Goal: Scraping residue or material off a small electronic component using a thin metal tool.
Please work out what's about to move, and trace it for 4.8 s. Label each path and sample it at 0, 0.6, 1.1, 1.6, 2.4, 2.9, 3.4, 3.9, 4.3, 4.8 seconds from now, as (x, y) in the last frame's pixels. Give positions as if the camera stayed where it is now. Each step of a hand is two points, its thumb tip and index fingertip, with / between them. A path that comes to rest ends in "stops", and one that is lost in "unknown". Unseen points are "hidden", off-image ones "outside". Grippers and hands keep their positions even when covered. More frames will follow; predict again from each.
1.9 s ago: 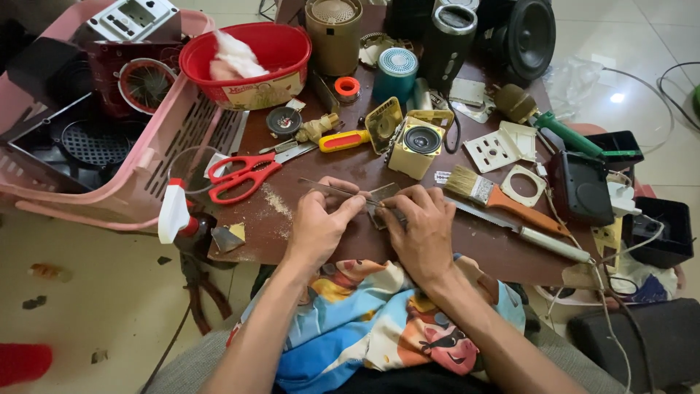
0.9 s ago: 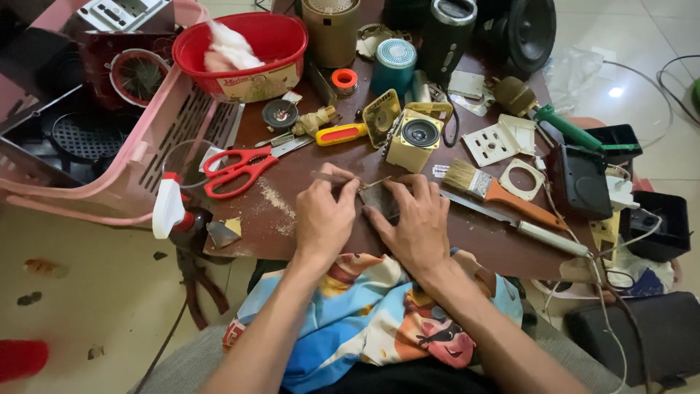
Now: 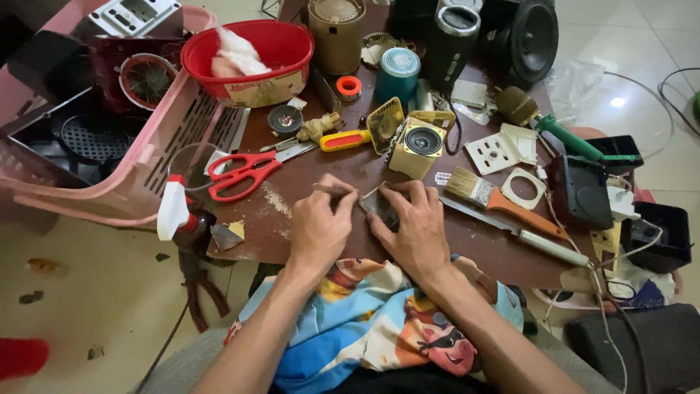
thin metal tweezers: (336, 192) (336, 192) (358, 174) (341, 188) (334, 189) (348, 197) (369, 190) (349, 196) (360, 183) (358, 184)
left hand: (357, 197)/(354, 197) (352, 195)/(351, 194) (373, 179)/(371, 177) (358, 190)/(357, 189) (355, 194)/(354, 194) (366, 197)/(364, 196) (380, 189)/(378, 188) (364, 194)/(364, 195) (375, 185)/(374, 183) (376, 186)/(371, 186)
right hand: (373, 219)/(380, 191) (373, 222)/(379, 192) (376, 220)/(380, 194) (375, 218)/(383, 204) (376, 217)/(388, 209) (377, 218)/(389, 209) stops

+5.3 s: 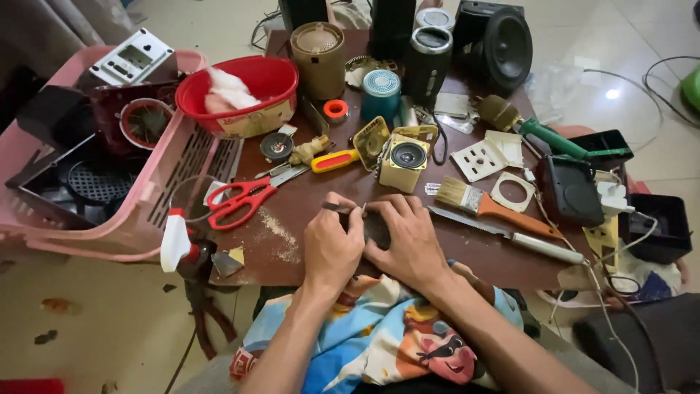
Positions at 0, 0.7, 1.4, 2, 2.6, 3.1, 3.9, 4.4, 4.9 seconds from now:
thin metal tweezers: (341, 209) (338, 210) (339, 208) (335, 205) (334, 208) (339, 211) (354, 226) (348, 227) (346, 230)
left hand: (355, 211)/(352, 211) (356, 213)/(353, 214) (354, 209)/(351, 210) (356, 212)/(352, 206) (358, 213)/(353, 209) (357, 213)/(355, 212) (363, 223)/(365, 223) (358, 220)/(358, 222) (357, 224)/(355, 227)
right hand: (370, 242)/(369, 213) (366, 232)/(360, 211) (361, 238)/(365, 208) (375, 221)/(374, 217) (376, 220)/(375, 217) (366, 236)/(372, 211) stops

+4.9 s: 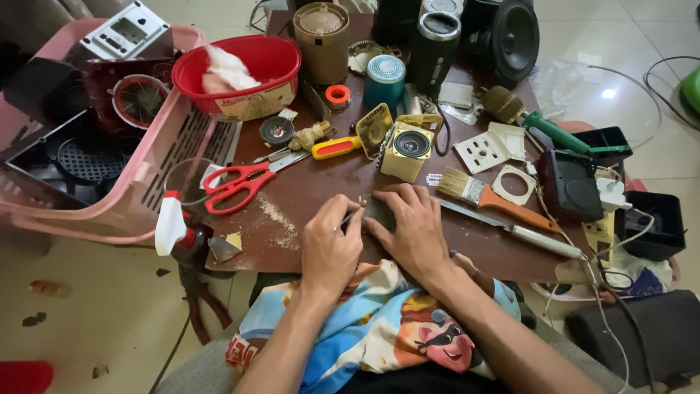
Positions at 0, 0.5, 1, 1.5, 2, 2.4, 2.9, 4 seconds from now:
thin metal tweezers: (349, 217) (357, 210) (360, 219) (356, 215) (382, 223) (374, 217) (384, 217) (349, 210)
small flat gray electronic component: (378, 212) (381, 212) (380, 212) (378, 213) (393, 220) (387, 217) (392, 219) (372, 225)
left hand: (360, 211)/(359, 215) (367, 203)/(365, 205) (364, 206)/(364, 208) (360, 205)/(358, 206) (386, 215)/(385, 216) (376, 211)/(375, 208) (385, 211)/(384, 207) (372, 210)/(368, 205)
right hand: (367, 222)/(376, 196) (370, 225)/(378, 195) (372, 230)/(392, 200) (371, 231)/(391, 202) (379, 228)/(390, 204) (380, 232)/(390, 203) (383, 226)/(389, 205) (381, 218)/(380, 201)

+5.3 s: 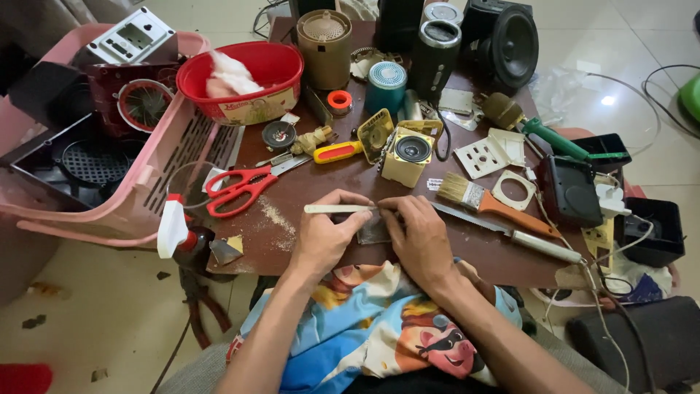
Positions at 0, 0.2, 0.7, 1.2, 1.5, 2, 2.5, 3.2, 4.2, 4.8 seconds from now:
thin metal tweezers: (340, 208) (339, 203) (340, 194) (340, 198) (337, 198) (338, 197) (338, 197) (338, 196) (336, 196) (357, 196)
left hand: (370, 214)/(370, 201) (370, 212)/(366, 202) (365, 200)/(362, 190) (365, 207)/(363, 196) (361, 206)/(362, 196) (363, 207)/(362, 196) (365, 210)/(364, 199) (365, 209)/(364, 196) (368, 201)/(362, 200) (373, 198)/(370, 198)
right hand: (385, 212)/(379, 207) (384, 211)/(379, 206) (392, 203)/(392, 201) (386, 207)/(390, 205) (387, 216)/(385, 201) (387, 214)/(381, 202) (384, 211)/(382, 206) (386, 209)/(381, 208) (381, 216)/(387, 200) (372, 232)/(390, 202)

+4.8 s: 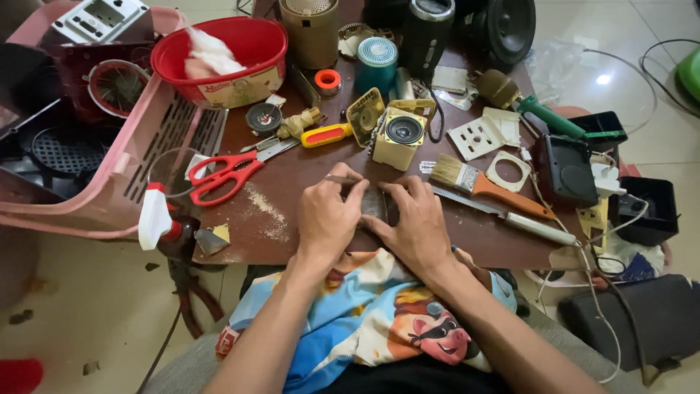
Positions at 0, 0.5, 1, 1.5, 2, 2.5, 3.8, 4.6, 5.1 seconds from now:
thin metal tweezers: (347, 182) (356, 200) (336, 190) (335, 187) (345, 177) (355, 178) (342, 183) stops
small flat gray electronic component: (372, 206) (382, 207) (373, 206) (366, 211) (370, 206) (376, 206) (374, 216) stops
left hand: (363, 183)/(360, 183) (375, 204)/(371, 204) (366, 193)/(361, 193) (368, 196)/(360, 190) (367, 180)/(362, 178) (376, 184)/(371, 181) (360, 188)/(356, 188) (371, 188)/(362, 184) (369, 191)/(360, 181)
right hand: (364, 218)/(382, 187) (376, 219)/(381, 187) (364, 219)/(380, 186) (381, 209)/(384, 202) (366, 218)/(387, 197) (370, 217)/(385, 199) (390, 197)/(383, 192) (381, 202)/(383, 195) (382, 198)/(382, 194)

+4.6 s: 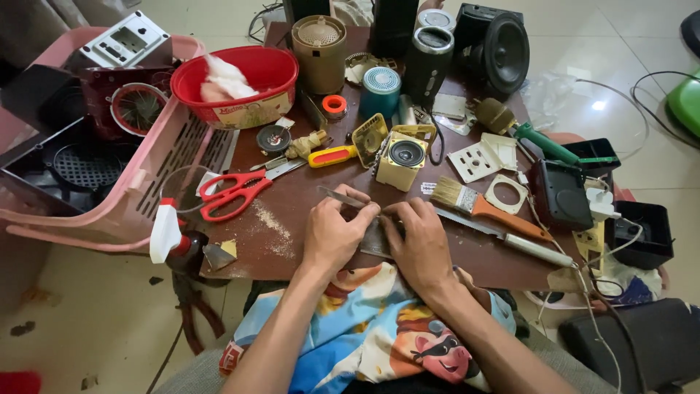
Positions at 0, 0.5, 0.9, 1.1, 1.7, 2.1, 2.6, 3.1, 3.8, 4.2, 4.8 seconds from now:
thin metal tweezers: (349, 200) (345, 198) (343, 198) (344, 198) (342, 199) (342, 198) (340, 193) (336, 193) (341, 192) (343, 200) (337, 199)

